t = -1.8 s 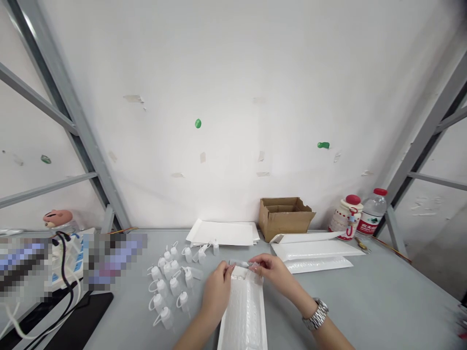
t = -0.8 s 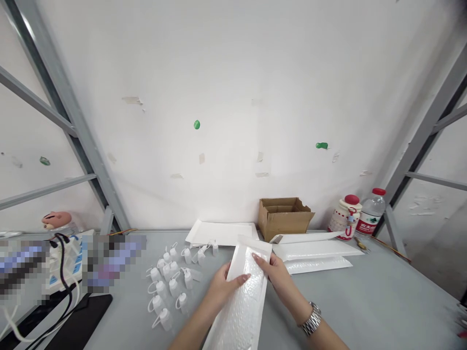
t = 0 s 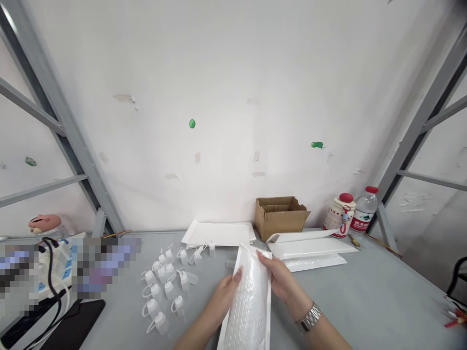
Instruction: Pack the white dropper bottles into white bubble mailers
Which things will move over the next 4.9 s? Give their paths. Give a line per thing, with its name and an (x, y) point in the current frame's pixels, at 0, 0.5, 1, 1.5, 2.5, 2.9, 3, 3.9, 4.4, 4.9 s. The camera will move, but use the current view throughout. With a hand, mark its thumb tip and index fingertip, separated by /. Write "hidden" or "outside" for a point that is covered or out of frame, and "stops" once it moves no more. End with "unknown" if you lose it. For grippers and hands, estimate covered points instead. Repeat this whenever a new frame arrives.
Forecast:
white bubble mailer: (247, 301) (324, 212) (307, 228) (314, 240) (320, 235) (307, 239) stops
white bubble mailer: (217, 233) (217, 233) (217, 233) (217, 233) (217, 233) (217, 233) (217, 233) (217, 231) (242, 248) (252, 297)
left hand: (243, 269)/(249, 280) (227, 257)/(239, 274) (230, 259)/(241, 275) (230, 258)/(240, 276) (231, 259)/(240, 276) (232, 259)/(240, 276) (233, 260)/(240, 277) (230, 257)/(239, 275) (221, 255)/(230, 252) (239, 267)/(238, 258)
right hand: (259, 249)/(255, 253) (312, 225)/(293, 218) (302, 231)/(286, 220) (285, 249)/(278, 237) (294, 241)/(287, 228) (271, 262)/(264, 248) (270, 257)/(265, 241) (247, 237)/(243, 235) (262, 269)/(264, 278) (261, 281)/(257, 271)

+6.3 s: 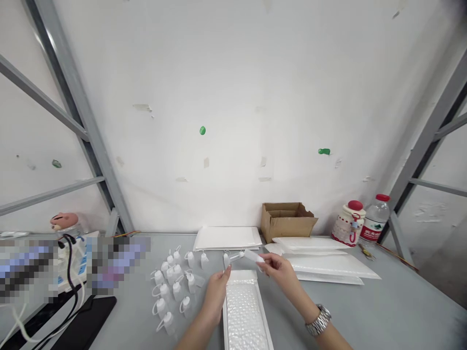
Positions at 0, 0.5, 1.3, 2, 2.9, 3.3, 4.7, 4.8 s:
white bubble mailer: (245, 313) (244, 316) (246, 316) (244, 318) (245, 322) (245, 319) (254, 322) (254, 322)
white dropper bottle: (253, 257) (243, 277) (246, 277) (246, 278) (241, 289) hidden hidden hidden
white dropper bottle: (226, 260) (226, 260) (226, 260) (226, 260) (226, 260) (227, 260) (252, 274) (253, 275)
left hand: (235, 264)/(237, 279) (236, 264)/(241, 277) (232, 263)/(239, 269) (236, 266)/(242, 271) (239, 268)/(245, 276) (231, 261)/(227, 255) (239, 278)/(236, 277) (239, 280)/(240, 279)
right hand: (259, 261)/(257, 259) (250, 280)/(243, 274) (251, 281)/(244, 277) (256, 274)/(249, 273) (239, 293)/(253, 309) (240, 300)/(248, 301) (249, 271)/(255, 276) (250, 272)/(255, 274)

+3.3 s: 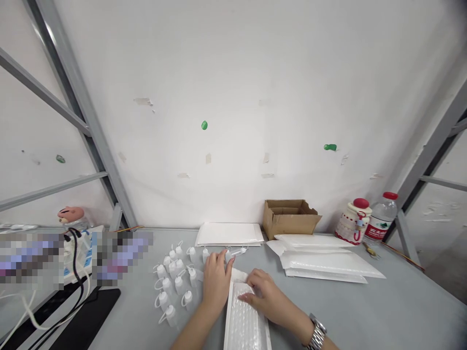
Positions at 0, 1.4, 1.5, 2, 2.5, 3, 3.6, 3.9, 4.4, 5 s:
white dropper bottle: (228, 256) (254, 270) (254, 271) (248, 276) hidden hidden hidden hidden hidden hidden
white dropper bottle: (239, 252) (239, 252) (239, 252) (239, 252) (239, 252) (235, 255) (256, 270) (255, 272) (256, 276) hidden
left hand: (233, 257)/(229, 251) (241, 274)/(237, 272) (240, 275)/(241, 275) (236, 264)/(238, 275) (236, 261)/(242, 250) (225, 264)/(233, 259) (248, 274)/(248, 269) (241, 270)/(238, 282) (242, 270)/(242, 282) (240, 269)/(238, 280)
right hand: (241, 295)/(249, 296) (251, 268)/(257, 272) (252, 268)/(257, 270) (247, 275)/(246, 273) (244, 296)/(257, 299) (250, 285)/(250, 285) (262, 255)/(255, 261) (257, 260)/(256, 273) (255, 262)/(256, 276) (251, 266)/(261, 282)

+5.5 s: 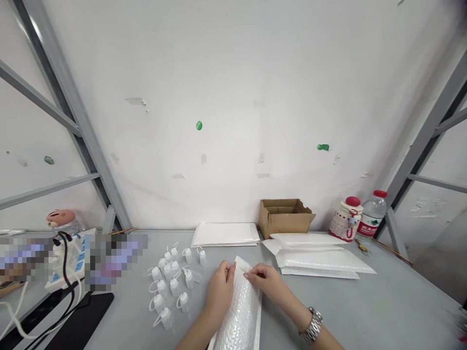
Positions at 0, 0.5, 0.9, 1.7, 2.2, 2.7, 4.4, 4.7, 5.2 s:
white bubble mailer: (239, 309) (238, 304) (247, 297) (305, 242) (314, 236) (310, 233) stops
white bubble mailer: hidden hidden hidden hidden hidden hidden (264, 248) (258, 268) (277, 259)
white bubble mailer: (225, 233) (225, 233) (225, 233) (225, 233) (225, 233) (225, 233) (255, 260) (254, 282) (245, 272)
left hand: (235, 265)/(233, 278) (230, 258)/(228, 271) (257, 287)/(258, 281) (229, 253)/(242, 272) (233, 257)/(243, 273) (232, 255)/(239, 269) (229, 252)/(238, 251) (241, 262)/(246, 265) (228, 254)/(233, 261)
right hand: (244, 273)/(252, 282) (250, 264)/(254, 255) (261, 253)/(255, 252) (325, 235)/(321, 229) (298, 239)/(282, 233) (253, 246)/(245, 243) (284, 276)/(274, 274) (272, 281)/(269, 291) (294, 280)/(293, 294)

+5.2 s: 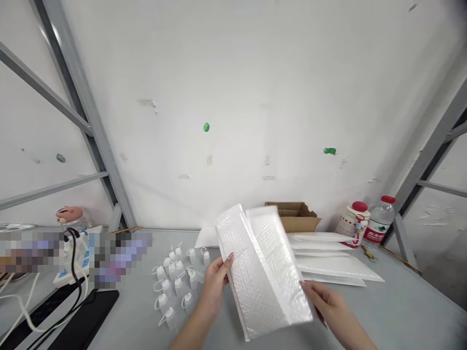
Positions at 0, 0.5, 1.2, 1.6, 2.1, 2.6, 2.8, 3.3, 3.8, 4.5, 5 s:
white bubble mailer: (281, 262) (270, 278) (250, 306) (251, 305) (253, 317) (244, 318) (242, 306) (247, 309) (239, 308) (243, 316) (242, 314)
white bubble mailer: (250, 274) (265, 281) (225, 217) (235, 219) stops
white dropper bottle: (207, 257) (207, 257) (207, 257) (207, 257) (207, 257) (221, 242) (247, 252) (261, 263) (253, 266) hidden hidden
left hand: (233, 255)/(237, 263) (245, 262)/(247, 273) (234, 261)/(233, 262) (239, 268)/(235, 264) (252, 289)/(245, 285) (248, 279)/(244, 277) (240, 266)/(237, 267) (252, 282)/(246, 275) (242, 266)/(244, 273) (244, 271)/(243, 280) (240, 260)/(240, 267)

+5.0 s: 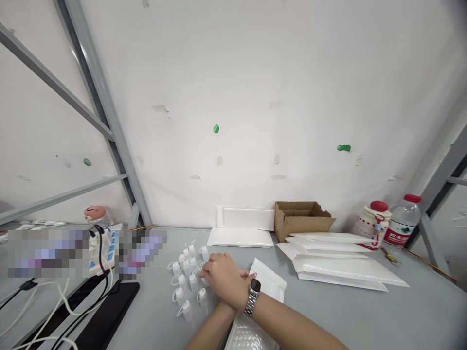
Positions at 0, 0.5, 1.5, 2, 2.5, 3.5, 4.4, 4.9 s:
white bubble mailer: (255, 311) (253, 315) (249, 306) (256, 315) (263, 325) (255, 312) (261, 302) (262, 302)
white dropper bottle: (205, 276) (225, 257) hidden hidden hidden hidden hidden hidden
white dropper bottle: (212, 273) (212, 273) (212, 273) (212, 273) (221, 262) (256, 272) hidden hidden
right hand: (196, 270)/(197, 273) (229, 244)/(227, 248) (255, 261)/(259, 268) (228, 264)/(228, 263) (228, 264)/(224, 257) (255, 271)/(261, 289) (270, 255)/(269, 267) (270, 258)/(264, 262)

